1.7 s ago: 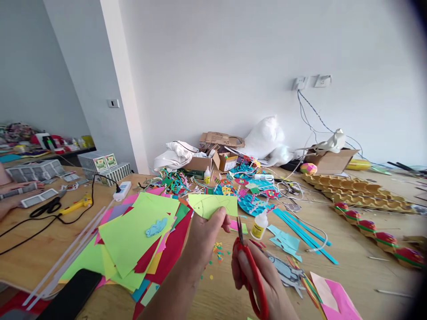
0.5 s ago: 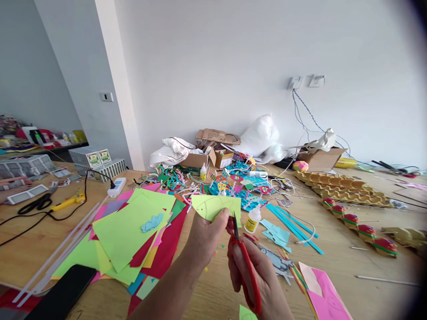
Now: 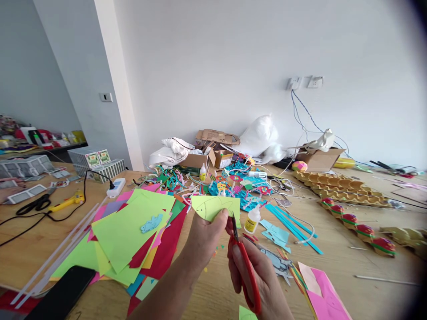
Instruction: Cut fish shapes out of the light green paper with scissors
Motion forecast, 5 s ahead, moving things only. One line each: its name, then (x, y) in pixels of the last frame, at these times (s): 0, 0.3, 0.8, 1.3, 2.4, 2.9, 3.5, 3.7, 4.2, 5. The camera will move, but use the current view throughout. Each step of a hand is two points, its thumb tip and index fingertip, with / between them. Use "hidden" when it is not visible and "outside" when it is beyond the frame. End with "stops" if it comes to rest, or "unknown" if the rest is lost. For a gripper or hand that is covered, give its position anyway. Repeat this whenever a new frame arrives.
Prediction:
left hand: (227, 210)/(232, 219) (227, 211)/(232, 220) (227, 211)/(231, 221) (222, 212)/(227, 218) (223, 215)/(228, 222) (222, 210)/(225, 217) (221, 210)/(220, 219) (222, 210)/(221, 218) (223, 210)/(225, 217) (224, 210)/(227, 219)

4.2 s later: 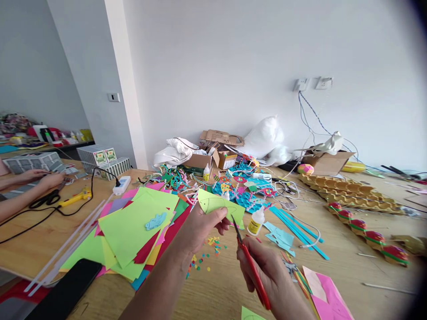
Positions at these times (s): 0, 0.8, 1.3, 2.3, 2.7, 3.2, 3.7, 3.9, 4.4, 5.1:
light green paper fish: (222, 205) (222, 206) (222, 212) (224, 231) (226, 231) (225, 232) (225, 233) (225, 232) (225, 236) (225, 239)
left hand: (228, 210)/(230, 217) (229, 210)/(232, 218) (218, 201)/(217, 194) (229, 214)/(225, 223) (231, 214)/(221, 223) (231, 215)/(220, 224) (232, 215)/(229, 223) (231, 215)/(229, 223) (233, 219)/(226, 226) (234, 220)/(229, 229)

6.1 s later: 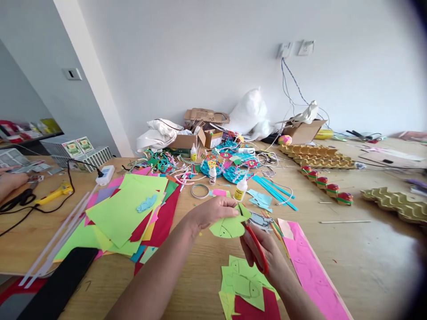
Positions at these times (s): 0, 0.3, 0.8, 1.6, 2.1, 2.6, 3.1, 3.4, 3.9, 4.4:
red-handled scissors: (256, 245) (261, 266) (253, 221) (258, 191) (250, 196) (240, 230) (239, 228) (240, 228) (241, 228) (244, 231)
light green paper fish: (230, 224) (235, 244) (226, 242) (220, 180) (219, 182) (210, 178) (213, 181) (214, 182) (216, 182) (217, 183)
left hand: (242, 215)/(241, 219) (247, 236)/(248, 240) (239, 238)/(231, 238) (232, 189)/(227, 197) (227, 192)/(225, 198) (221, 189)/(224, 195) (226, 192)/(230, 198) (228, 193)/(230, 199) (229, 194)/(232, 201) (231, 197)/(234, 202)
right hand: (240, 228)/(246, 247) (246, 246)/(251, 270) (240, 228)/(247, 227) (238, 188)/(245, 188) (231, 194)/(238, 195) (229, 224)/(234, 243) (228, 215)/(230, 234) (228, 215)/(231, 234) (230, 215)/(233, 234) (234, 220)/(235, 240)

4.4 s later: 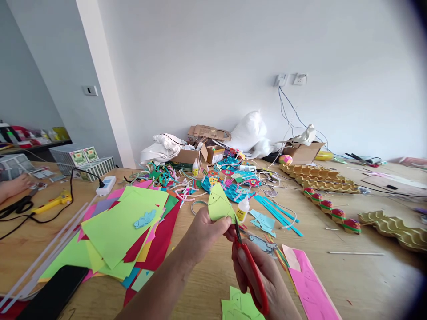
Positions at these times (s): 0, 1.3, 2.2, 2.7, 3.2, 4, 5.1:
red-handled scissors: (246, 259) (251, 269) (250, 268) (250, 268) (250, 268) (251, 270) (251, 271)
light green paper fish: (220, 204) (224, 209) (226, 208) (226, 209) (227, 210) (229, 212) (229, 214)
left hand: (233, 220)/(236, 226) (231, 227)/(235, 230) (230, 226)/(236, 232) (230, 228)/(234, 235) (228, 222)/(233, 225) (230, 225)/(234, 228) (229, 221)/(233, 223)
right hand: (236, 246)/(237, 269) (236, 255)/(243, 280) (237, 255)/(241, 279) (236, 256)/(244, 281) (235, 256)/(245, 280) (236, 259)/(247, 282) (238, 260)/(249, 285)

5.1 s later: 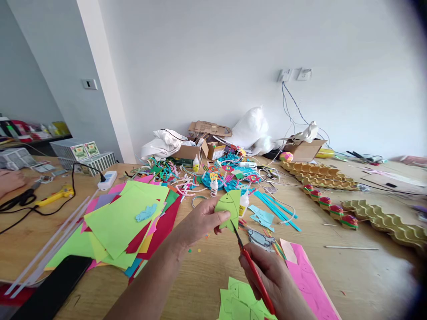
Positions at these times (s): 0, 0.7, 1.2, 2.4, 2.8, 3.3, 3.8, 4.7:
light green paper fish: (230, 208) (226, 203) (231, 211) (235, 210) (235, 214) stops
left hand: (230, 215)/(233, 216) (232, 211)/(233, 207) (237, 216)/(234, 218) (243, 216)/(237, 217) (246, 219)/(238, 211) (246, 219)/(242, 215) (245, 220)/(240, 213) (243, 218)/(236, 216)
right hand: (238, 252)/(247, 275) (234, 248)/(236, 271) (245, 242)/(242, 266) (241, 241)/(239, 262) (243, 242)/(239, 264) (241, 242)/(238, 261) (242, 243)/(238, 262) (242, 244)/(240, 266)

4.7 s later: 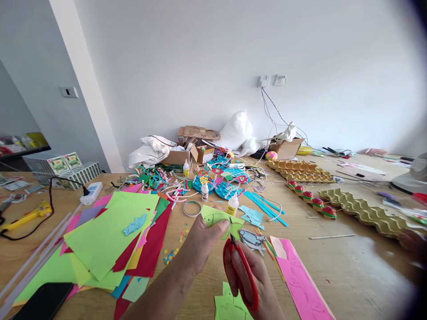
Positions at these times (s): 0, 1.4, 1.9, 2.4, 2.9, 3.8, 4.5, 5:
red-handled scissors: (238, 260) (241, 266) (241, 266) (240, 267) (241, 270) (260, 283) (248, 241) (240, 214)
light green paper fish: (220, 219) (224, 224) (224, 223) (223, 223) (223, 224) (209, 214) (221, 214) (223, 214)
left hand: (229, 221)/(223, 219) (233, 228)/(228, 226) (233, 227)/(227, 225) (234, 230)/(229, 229) (233, 230)/(231, 227) (219, 220)/(216, 223) (225, 225)/(222, 226) (226, 223)/(227, 207)
right hand: (230, 247)/(230, 270) (233, 250)/(229, 268) (233, 251)/(231, 273) (232, 252)/(232, 276) (231, 253)/(232, 277) (253, 268)/(255, 296) unknown

